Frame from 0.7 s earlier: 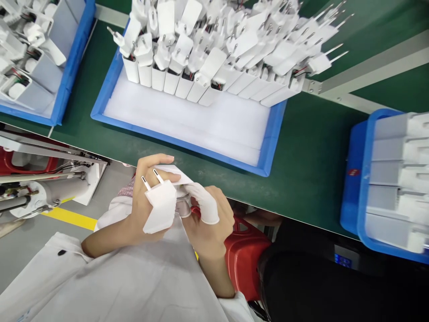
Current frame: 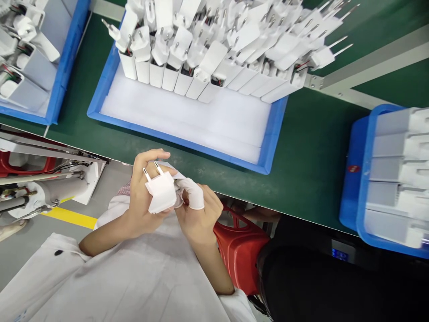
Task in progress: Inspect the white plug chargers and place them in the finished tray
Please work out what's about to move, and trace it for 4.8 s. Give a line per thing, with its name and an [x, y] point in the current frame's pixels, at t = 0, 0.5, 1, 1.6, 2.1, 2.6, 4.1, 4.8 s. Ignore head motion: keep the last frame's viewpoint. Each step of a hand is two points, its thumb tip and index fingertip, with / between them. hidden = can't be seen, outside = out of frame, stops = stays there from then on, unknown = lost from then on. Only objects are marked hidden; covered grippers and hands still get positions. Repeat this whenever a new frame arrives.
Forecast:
white plug charger: [164, 187] [161, 179] [160, 179] [177, 173] [174, 169] [172, 168] [171, 171] [172, 165]
left hand: [165, 210]/[182, 178] [161, 200]/[173, 170] [153, 189]/[173, 171] [168, 171]/[182, 155] [172, 173]/[175, 160] [171, 171]/[176, 158] [166, 162]/[180, 160] [166, 166]/[180, 158]
right hand: [177, 187]/[176, 181] [172, 182]/[172, 174] [169, 179]/[168, 175] [173, 185]/[188, 153] [183, 176]/[180, 167] [185, 176]/[174, 163] [183, 168]/[180, 169] [180, 165]/[180, 160]

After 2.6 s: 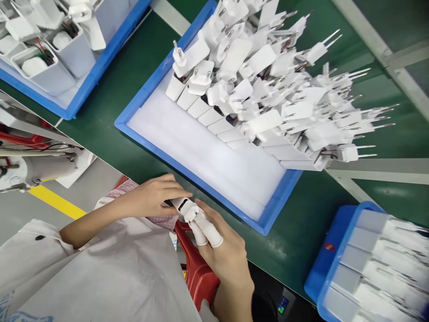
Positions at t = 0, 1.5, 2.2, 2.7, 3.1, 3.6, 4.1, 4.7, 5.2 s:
white plug charger: [186, 207] [186, 213] [188, 207] [189, 211] [186, 204] [187, 206] [185, 203] [186, 243] [199, 232]
left hand: [185, 212]/[192, 197] [184, 204]/[197, 203] [182, 206]/[198, 202] [184, 205]/[197, 200] [185, 200]/[193, 195] [186, 203]/[189, 199] [186, 204]/[181, 190] [183, 262]/[195, 222] [184, 222]/[189, 211]
right hand: [197, 221]/[191, 206] [198, 214]/[193, 210] [198, 212]/[197, 203] [195, 213]/[198, 196] [196, 207]/[195, 194] [195, 207]/[195, 192] [193, 207]/[191, 201] [190, 254]/[200, 246] unknown

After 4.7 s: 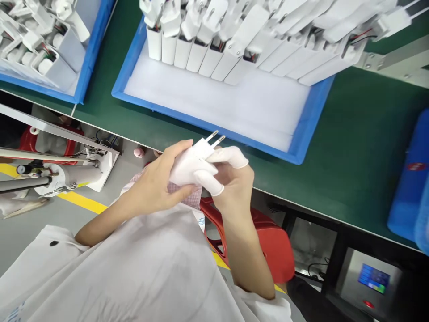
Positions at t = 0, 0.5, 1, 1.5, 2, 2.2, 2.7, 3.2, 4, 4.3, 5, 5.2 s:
white plug charger: [193, 163] [208, 159] [221, 156] [233, 171] [247, 151] [213, 148] [213, 150] [215, 149] [211, 148] [259, 173] [259, 179] [312, 194]
left hand: [197, 185]/[195, 139] [189, 150]/[194, 144] [225, 144]/[224, 150] [244, 193]/[270, 135] [241, 190]/[256, 144] [208, 142]/[208, 140] [215, 137]/[210, 143] [215, 136]/[209, 142] [213, 136]/[210, 143] [199, 147]/[199, 137] [264, 204]/[326, 151] [330, 238]/outside

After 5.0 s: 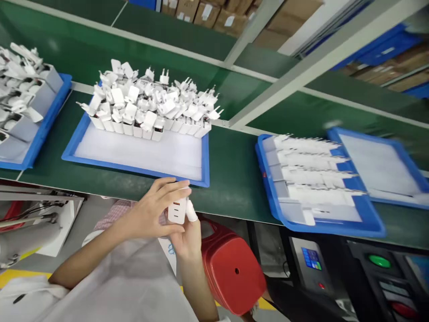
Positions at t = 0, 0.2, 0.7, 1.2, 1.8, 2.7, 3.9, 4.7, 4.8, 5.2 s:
white plug charger: [177, 209] [201, 213] [312, 238] [338, 217] [315, 218] stops
white plug charger: [158, 133] [158, 133] [158, 133] [158, 133] [158, 133] [164, 160] [134, 229] [135, 213] stops
left hand: [181, 228]/[190, 190] [211, 242]/[226, 188] [207, 217]/[210, 216] [170, 197]/[172, 198] [176, 200]/[180, 207] [144, 199]/[150, 187] [136, 227]/[148, 213] [135, 222]/[137, 215] [134, 222]/[135, 215] [131, 223]/[134, 216]
right hand: [184, 198]/[176, 196] [201, 205]/[191, 203] [333, 243]/[319, 244] [335, 207]/[326, 209] [346, 216]/[330, 211] [166, 161]/[167, 163] [145, 227]/[139, 216] [134, 219]/[137, 219] [133, 218]/[136, 216] [132, 216]/[134, 219]

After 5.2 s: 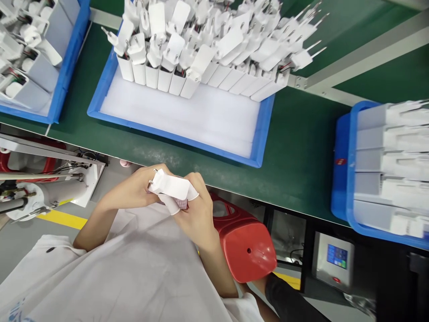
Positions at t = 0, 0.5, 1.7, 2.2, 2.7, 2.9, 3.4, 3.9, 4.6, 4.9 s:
white plug charger: [171, 186] [170, 184] [173, 179] [175, 189] [171, 193] [174, 192] [175, 187] [175, 185] [174, 175] [170, 164]
left hand: [163, 194]/[167, 188] [161, 189]/[170, 182] [167, 192]/[159, 186] [173, 195]/[176, 188] [173, 198]/[179, 184] [168, 196]/[176, 188] [167, 191]/[174, 183] [167, 190]/[173, 181] [170, 186]/[178, 171] [175, 171]/[181, 164]
right hand: [167, 188]/[170, 192] [167, 186]/[170, 189] [168, 189]/[176, 195] [173, 194]/[175, 194] [176, 196]/[177, 210] [177, 196]/[177, 207] [178, 195]/[180, 205] [176, 193]/[181, 208] [188, 184]/[199, 164] [177, 176]/[187, 144]

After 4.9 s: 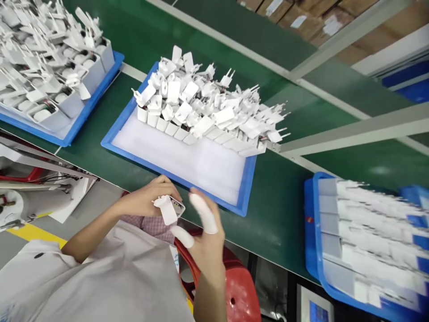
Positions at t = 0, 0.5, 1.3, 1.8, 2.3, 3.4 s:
white plug charger: [170, 208] [163, 199] [173, 193] [177, 194] [168, 195] [173, 196]
left hand: [172, 210]/[178, 205] [170, 201]/[173, 202] [172, 204]/[171, 188] [170, 200]/[171, 198] [169, 203]/[169, 194] [167, 189]/[174, 189]
right hand: [174, 220]/[188, 194] [164, 211]/[171, 196] [180, 195]/[182, 197] [178, 197]/[180, 197] [177, 203]/[171, 191] [179, 194]/[178, 194]

